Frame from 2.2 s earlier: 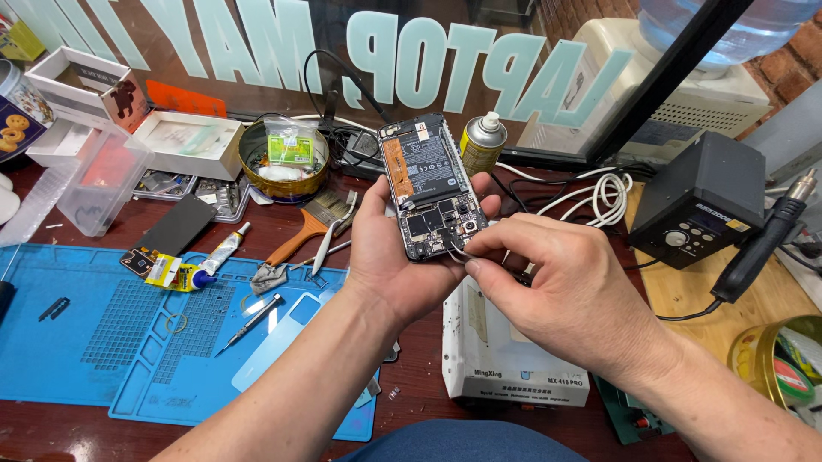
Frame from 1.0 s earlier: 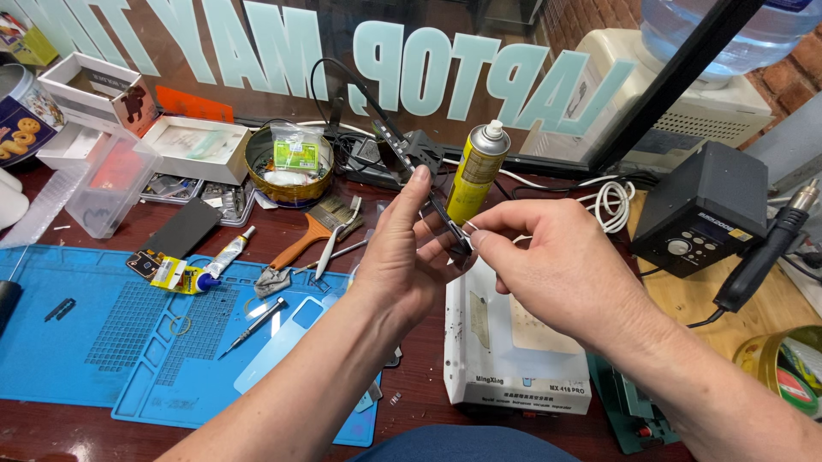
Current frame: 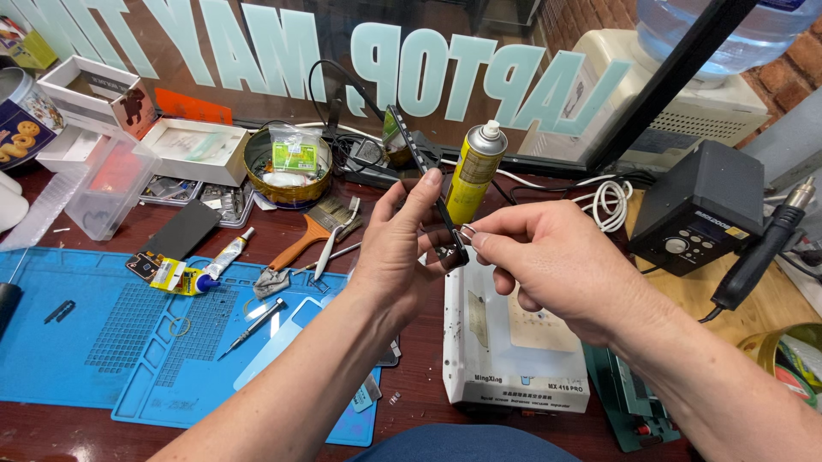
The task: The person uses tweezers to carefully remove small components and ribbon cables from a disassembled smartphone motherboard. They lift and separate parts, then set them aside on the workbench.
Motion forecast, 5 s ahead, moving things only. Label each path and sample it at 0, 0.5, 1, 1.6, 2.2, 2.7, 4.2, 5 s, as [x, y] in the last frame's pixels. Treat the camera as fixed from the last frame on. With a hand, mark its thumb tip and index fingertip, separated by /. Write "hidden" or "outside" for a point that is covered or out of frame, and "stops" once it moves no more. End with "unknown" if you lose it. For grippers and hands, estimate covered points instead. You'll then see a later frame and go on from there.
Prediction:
opened black smartphone with exposed battery: [425, 189] [428, 177] [428, 190] [429, 196] [429, 200] [433, 204] [396, 200] [389, 199]
curved metal tweezers: [471, 231] [472, 231] [476, 222] [475, 232] [471, 224] [475, 237] [473, 256] [521, 275]
left hand: [432, 176]/[430, 182] [442, 174]/[426, 172] [430, 166]/[426, 187] [438, 169]/[431, 193] [430, 169]/[451, 202] [445, 182]/[421, 201] [427, 190]/[443, 191] [347, 175]/[415, 170]
right hand: [470, 236]/[459, 248] [468, 237]/[462, 250] [476, 228]/[475, 224] [474, 237]/[474, 228] [478, 234]/[469, 223] [471, 245]/[473, 231] [471, 264]/[466, 243] [501, 202]/[484, 230]

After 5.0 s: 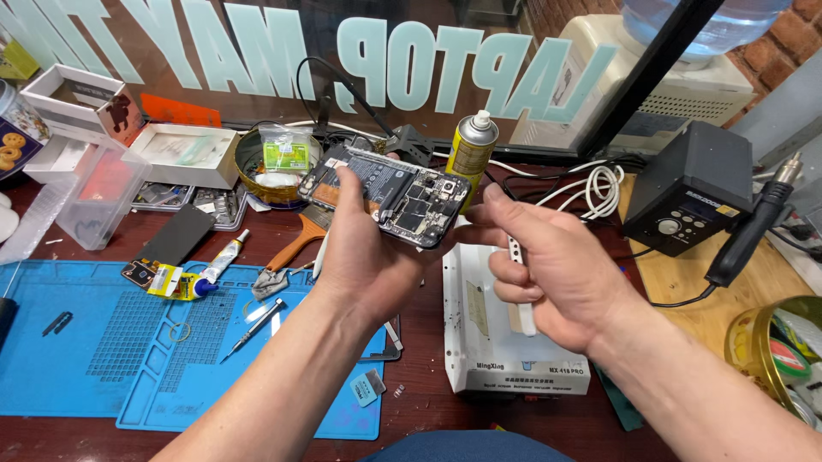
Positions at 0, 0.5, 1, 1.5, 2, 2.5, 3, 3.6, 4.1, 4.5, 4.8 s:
opened black smartphone with exposed battery: [383, 194] [427, 236] [552, 266] [576, 261] [591, 253] [595, 243] [595, 264] stops
phone motherboard: [426, 207] [471, 229] [569, 247] [562, 249] [564, 249] [563, 240] [561, 244] [561, 244] [561, 244] [567, 243] [569, 242]
curved metal tweezers: [518, 263] [531, 263] [622, 263] [609, 268] [608, 264] [587, 258] [578, 272] [573, 275] [575, 275] [596, 271] [605, 267]
left hand: [340, 171]/[407, 163] [325, 223]/[393, 237] [533, 304]/[531, 228] [549, 297]/[537, 250] [549, 307]/[529, 256] [561, 288]/[558, 259] [555, 288]/[554, 260] [554, 292]/[553, 264] [555, 293]/[552, 264] [558, 283]/[546, 238] [552, 256]/[550, 241]
right hand: [495, 192]/[478, 221] [500, 238]/[499, 228] [590, 244]/[573, 239] [578, 242]/[570, 247] [589, 237]/[576, 251] [584, 260]/[572, 255] [581, 276]/[570, 270] [574, 279]/[568, 273] [577, 277]/[573, 272] [588, 271]/[585, 262] [594, 268]/[591, 259]

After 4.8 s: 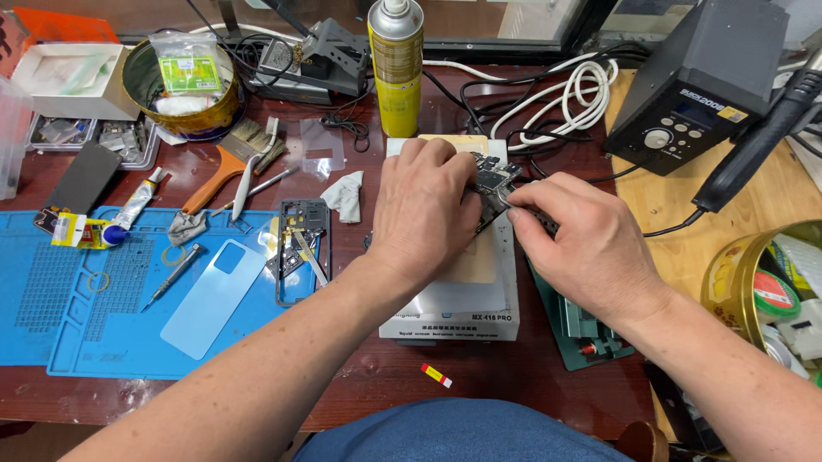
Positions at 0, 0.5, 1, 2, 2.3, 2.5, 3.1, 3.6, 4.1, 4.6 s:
phone motherboard: [492, 178] [450, 112] [430, 112] [183, 190] [251, 192] [299, 169] [470, 57] [506, 46] [500, 77] [465, 52]
curved metal tweezers: [530, 212] [551, 179] [557, 161] [543, 147] [521, 161] [533, 157] [559, 125] [577, 80] [565, 107] [614, 42]
left hand: [474, 197]/[470, 177] [438, 117]/[432, 127] [414, 127]/[405, 139] [177, 194]/[178, 206] [251, 200]/[249, 209] [296, 176]/[293, 184] [436, 80]/[438, 95] [490, 52]/[471, 46] [525, 129]/[443, 4] [394, 25]/[493, 35]
right hand: [515, 214]/[514, 201] [545, 186]/[541, 188] [547, 165]/[542, 171] [529, 162]/[529, 162] [494, 171]/[492, 166] [513, 172]/[510, 167] [531, 85]/[527, 99] [527, 73]/[535, 66] [529, 104]/[531, 108] [588, 49]/[559, 67]

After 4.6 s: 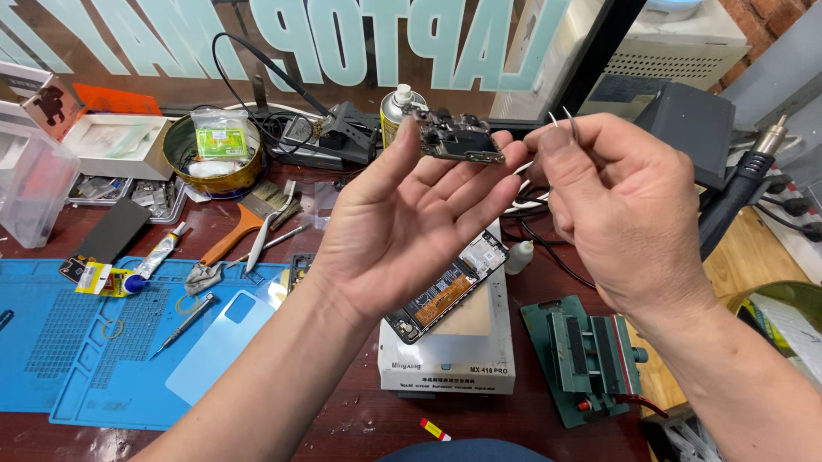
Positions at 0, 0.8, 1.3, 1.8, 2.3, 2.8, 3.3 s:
phone motherboard: [456, 137] [409, 146] [385, 183] [355, 175] [427, 213] [433, 227] [433, 233]
curved metal tweezers: [568, 132] [569, 121] [531, 239] [547, 232] [522, 246] stops
left hand: [403, 120]/[478, 125] [357, 122]/[437, 144] [352, 158]/[408, 180] [329, 150]/[371, 169] [403, 185]/[434, 209] [416, 198]/[441, 224] [417, 203]/[442, 226]
right hand: [548, 137]/[529, 148] [566, 141]/[539, 143] [518, 249]/[512, 255] [524, 242]/[518, 241] [526, 250]/[512, 237] stops

